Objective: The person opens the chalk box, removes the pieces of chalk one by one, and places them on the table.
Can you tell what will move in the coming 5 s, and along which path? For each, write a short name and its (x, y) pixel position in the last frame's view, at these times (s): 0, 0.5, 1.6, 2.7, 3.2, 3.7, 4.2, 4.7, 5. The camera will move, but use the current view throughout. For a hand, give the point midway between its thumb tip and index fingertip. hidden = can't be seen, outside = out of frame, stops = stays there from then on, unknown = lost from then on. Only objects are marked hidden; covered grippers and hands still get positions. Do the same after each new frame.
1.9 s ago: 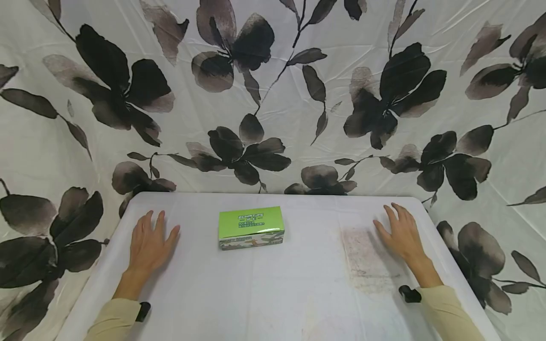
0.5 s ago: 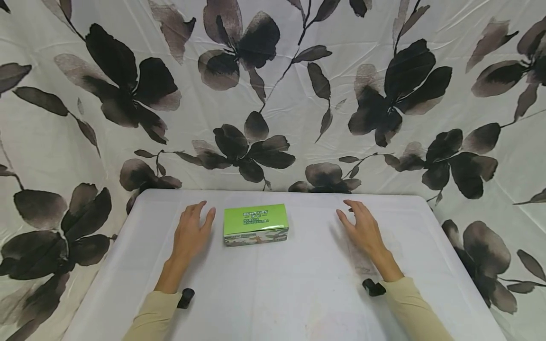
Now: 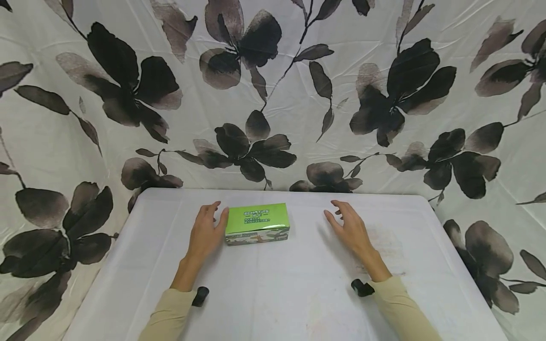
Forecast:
green chalk box: (257, 224) (257, 224) (265, 223) (274, 231) (278, 239) (281, 246) (282, 251) stops
left hand: (217, 205) (223, 208) (235, 218) (244, 225) (248, 234) (250, 241) (251, 245) stops
right hand: (319, 206) (302, 207) (282, 214) (292, 224) (298, 232) (301, 240) (301, 243) (282, 243) (276, 247)

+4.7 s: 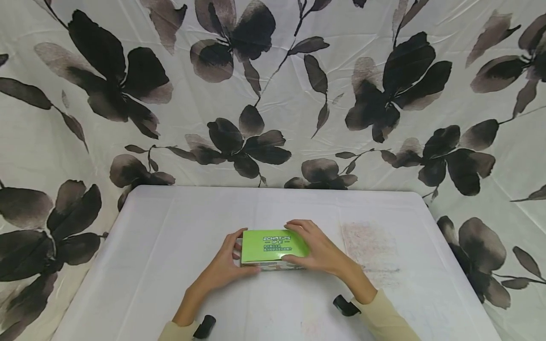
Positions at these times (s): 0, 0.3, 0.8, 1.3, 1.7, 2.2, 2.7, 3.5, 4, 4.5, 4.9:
right hand: (276, 241) (271, 246) (270, 247) (270, 245) (271, 243) (288, 227) (299, 233) (298, 219) stops

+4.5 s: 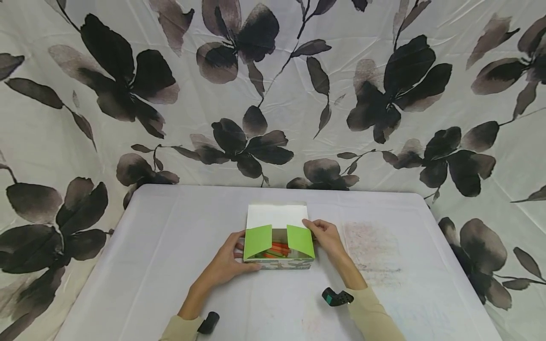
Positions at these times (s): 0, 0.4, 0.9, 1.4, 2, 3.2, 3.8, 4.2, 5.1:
left hand: (247, 246) (246, 242) (245, 241) (249, 247) (239, 246) (232, 253) (236, 257) (229, 251) (237, 232)
right hand: (297, 223) (300, 221) (299, 228) (290, 244) (302, 241) (310, 252) (303, 258) (306, 256) (301, 257)

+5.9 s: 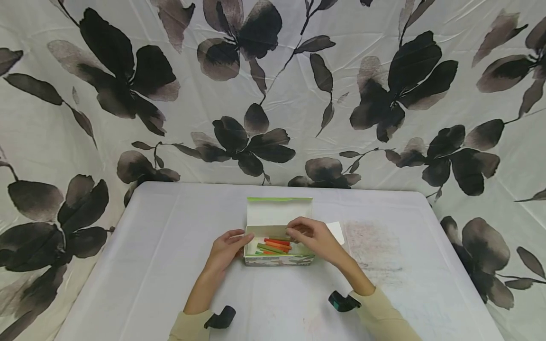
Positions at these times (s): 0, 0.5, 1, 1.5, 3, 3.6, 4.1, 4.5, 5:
olive green chalk stick: (270, 247) (270, 247) (268, 249) (272, 243) (341, 202) (355, 219) (352, 231) stops
right hand: (279, 231) (265, 243) (265, 249) (269, 244) (334, 208) (347, 223) (347, 236) (347, 234) (345, 216)

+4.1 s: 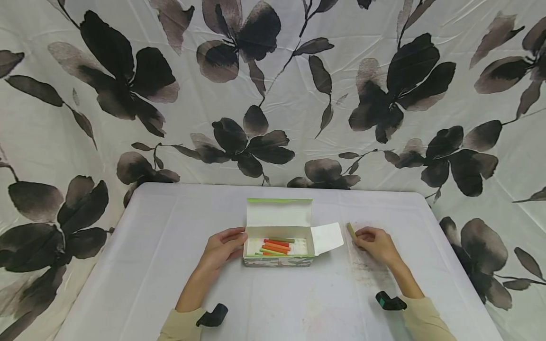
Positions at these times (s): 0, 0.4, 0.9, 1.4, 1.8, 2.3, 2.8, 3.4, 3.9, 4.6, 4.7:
red chalk stick: (276, 242) (276, 242) (276, 242) (276, 242) (276, 242) (276, 242) (276, 242) (277, 241) (278, 242) (283, 233) (285, 230)
right hand: (346, 236) (346, 235) (344, 217) (327, 210) (305, 214) (284, 231) (274, 242) (273, 244) (272, 244) (279, 239) (281, 236)

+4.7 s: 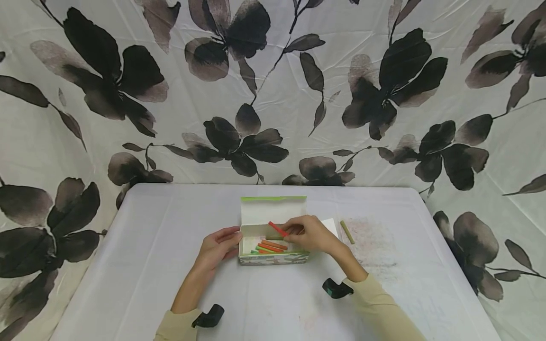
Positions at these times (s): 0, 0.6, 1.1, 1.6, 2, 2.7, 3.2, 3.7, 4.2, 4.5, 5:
red chalk stick: (278, 229) (306, 206) (334, 201) (351, 216) (352, 230) stops
right hand: (276, 235) (301, 214) (328, 209) (343, 222) (346, 233) (343, 217) (315, 210) (283, 224) (268, 240) (267, 243) (268, 246)

